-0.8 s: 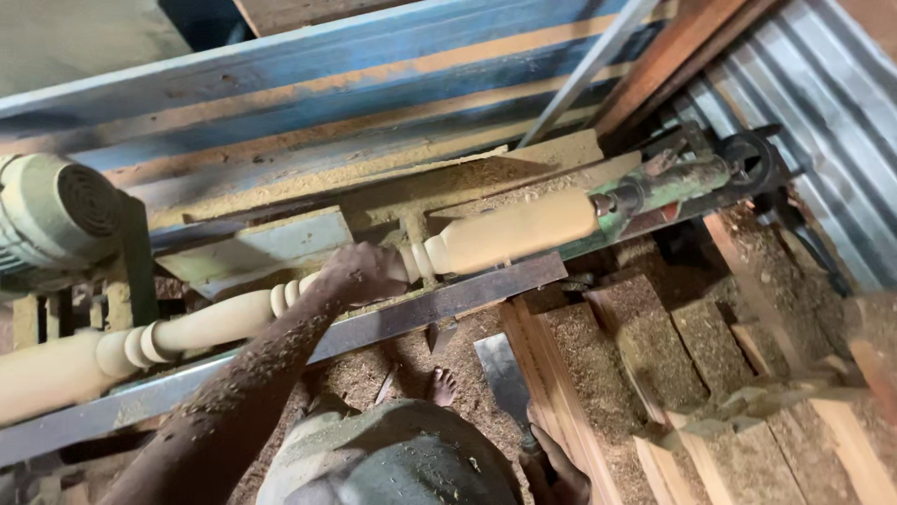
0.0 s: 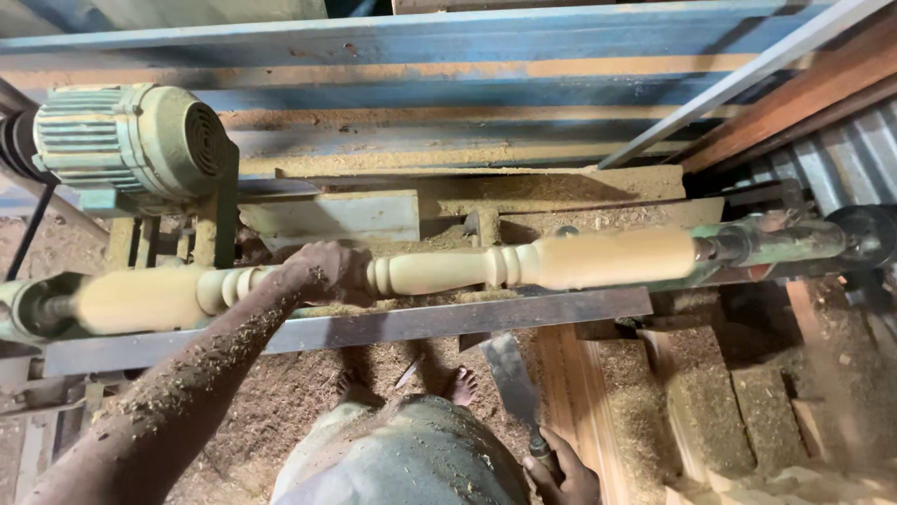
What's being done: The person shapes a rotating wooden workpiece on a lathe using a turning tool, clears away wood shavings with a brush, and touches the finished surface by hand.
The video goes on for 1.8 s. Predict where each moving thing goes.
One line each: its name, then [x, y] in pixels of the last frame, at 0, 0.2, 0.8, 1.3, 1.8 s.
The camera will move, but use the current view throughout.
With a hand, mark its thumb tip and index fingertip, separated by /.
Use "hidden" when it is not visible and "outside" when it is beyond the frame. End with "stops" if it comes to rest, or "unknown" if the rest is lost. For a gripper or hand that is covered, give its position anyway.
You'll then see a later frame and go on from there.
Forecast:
flat metal turning chisel: [526, 407] [478, 386] [445, 369] [496, 370] [519, 370]
left hand: [347, 286]/[340, 281] [337, 286]/[338, 279] [344, 305]/[337, 270] [393, 319]/[408, 266] [445, 326]/[457, 295]
right hand: [529, 461]/[545, 433] [481, 442]/[499, 414] [438, 416]/[463, 395] [509, 415]/[518, 394] [528, 414]/[534, 395]

